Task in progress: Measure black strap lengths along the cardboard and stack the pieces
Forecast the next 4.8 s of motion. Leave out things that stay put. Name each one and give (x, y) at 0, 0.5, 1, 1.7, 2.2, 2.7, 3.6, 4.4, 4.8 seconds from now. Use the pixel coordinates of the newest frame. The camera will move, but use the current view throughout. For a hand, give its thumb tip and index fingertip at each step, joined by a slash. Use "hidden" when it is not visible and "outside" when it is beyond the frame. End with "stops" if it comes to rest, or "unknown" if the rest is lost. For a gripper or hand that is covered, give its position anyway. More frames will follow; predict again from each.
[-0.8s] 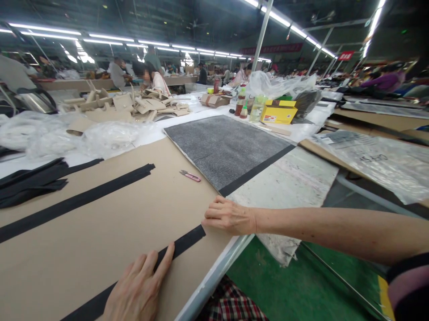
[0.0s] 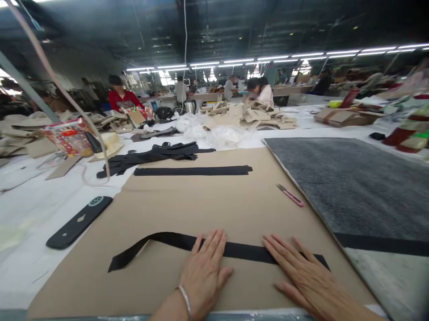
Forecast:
black fabric strap: (227, 250) (218, 247) (203, 244) (182, 168) (184, 171) stops
black fabric strap: (402, 247) (402, 247) (402, 247) (402, 247) (402, 247) outside outside hidden outside
left hand: (230, 265)/(229, 234) (120, 243)/(123, 230) (140, 234)/(130, 239) (141, 166)/(142, 166) unknown
right hand: (275, 282)/(264, 245) (293, 280)/(277, 246) (290, 262)/(287, 258) (227, 171)/(223, 167) (240, 186)/(237, 185) (366, 249)/(356, 238) unknown

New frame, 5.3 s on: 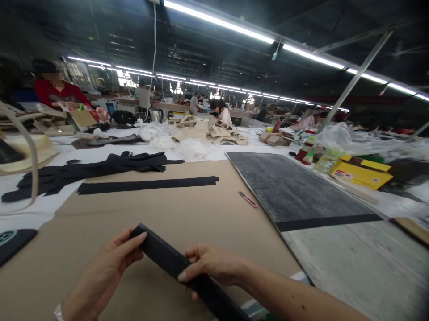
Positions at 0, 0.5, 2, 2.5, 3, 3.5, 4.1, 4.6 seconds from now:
black fabric strap: (214, 297) (197, 258) (158, 268) (159, 265) (156, 264) (152, 265) (162, 263) (166, 259)
left hand: (149, 235)/(148, 232) (85, 282)/(78, 275) outside/(52, 306) outside/(48, 308) outside/(45, 307) outside/(41, 306) outside/(48, 307) (30, 318)/(69, 287)
right hand: (181, 288)/(177, 275) (276, 239)/(266, 239) (69, 292)/(62, 293) (72, 288)/(55, 300) (69, 296)/(58, 299) (66, 297)/(46, 300) (93, 286)/(82, 289) (86, 291)/(89, 290)

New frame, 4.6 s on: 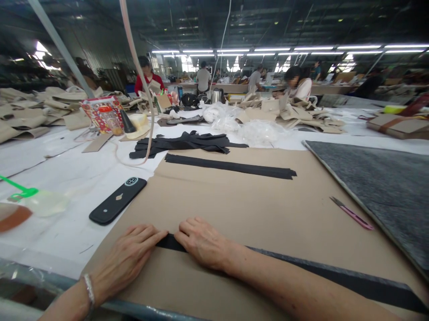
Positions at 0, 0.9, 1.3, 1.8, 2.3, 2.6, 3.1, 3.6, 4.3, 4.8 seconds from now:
black fabric strap: (268, 258) (273, 259) (276, 260) (273, 264) (273, 262) (279, 263) (275, 263) (269, 261) (268, 263) (265, 262)
left hand: (152, 243)/(170, 232) (154, 245)/(177, 236) (154, 246)/(177, 238) (160, 245)/(187, 240) (209, 274)/(211, 240) (147, 254)/(153, 236) (206, 258)/(215, 241) (205, 264)/(223, 243) (199, 262)/(231, 246) (199, 258)/(231, 248)
right hand: (181, 242)/(182, 242) (198, 247)/(196, 246) (211, 250)/(207, 249) (221, 253)/(218, 251) (221, 255)/(216, 249) (223, 252)/(220, 252) (230, 252)/(228, 252) (243, 258)/(245, 259) (262, 262)/(260, 263) (290, 269)/(283, 267)

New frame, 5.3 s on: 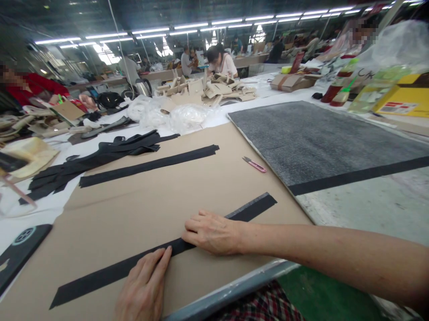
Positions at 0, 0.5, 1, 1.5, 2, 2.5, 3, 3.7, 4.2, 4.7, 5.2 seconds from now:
black fabric strap: (178, 246) (171, 267) (168, 264) (163, 265) (165, 262) (167, 263) (164, 261) (161, 263) (159, 262) (168, 261) (169, 263)
left hand: (158, 275)/(170, 251) (145, 296)/(160, 267) (145, 300)/(160, 273) (144, 303)/(158, 273) (111, 289)/(122, 263) (109, 287)/(130, 259) (109, 288)/(137, 259) (114, 289)/(139, 262) (124, 278)/(153, 255) (137, 271)/(168, 250) (95, 281)/(120, 253)
right hand: (191, 241)/(192, 242) (186, 263)/(187, 253) (164, 265)/(163, 267) (158, 254)/(158, 259) (170, 259)/(168, 258) (178, 257)/(174, 259) (181, 257)/(171, 255) (188, 260)/(184, 255) (203, 256)/(199, 254) (205, 257)/(199, 253) (207, 255)/(201, 252)

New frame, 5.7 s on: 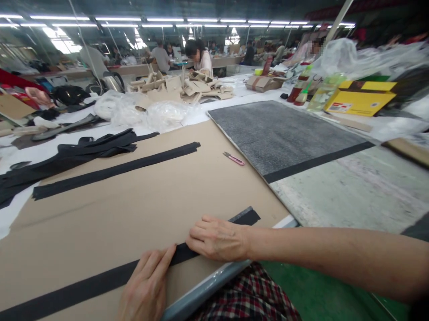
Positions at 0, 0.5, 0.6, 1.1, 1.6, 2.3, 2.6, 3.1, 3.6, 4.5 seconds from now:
black fabric strap: (137, 270) (135, 270) (135, 270) (137, 273) (145, 270) (170, 261) (175, 260) (181, 258) (181, 258) (149, 270)
left hand: (160, 270)/(176, 244) (161, 269)/(183, 242) (161, 269)/(185, 242) (161, 266)/(194, 242) (177, 261)/(199, 238) (198, 252)/(221, 232) (203, 251)/(227, 231) (204, 249)/(230, 230) (206, 249)/(225, 232) (214, 259)/(221, 233)
right hand: (193, 246)/(196, 245) (201, 246)/(202, 245) (205, 247)/(204, 244) (222, 241)/(220, 239) (227, 237)/(229, 236) (243, 235)/(242, 233) (254, 231)/(251, 229) (265, 227)/(261, 225) (280, 220)/(268, 218) (228, 272)/(218, 231)

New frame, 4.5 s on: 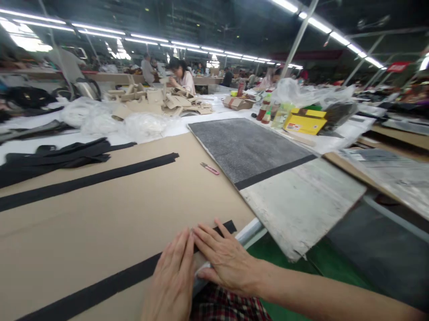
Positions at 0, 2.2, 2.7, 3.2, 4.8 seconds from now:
black fabric strap: (114, 284) (145, 167) stops
right hand: (198, 276)/(190, 236) (184, 159)/(179, 159) (247, 187)/(241, 183) (244, 183)/(245, 185) unknown

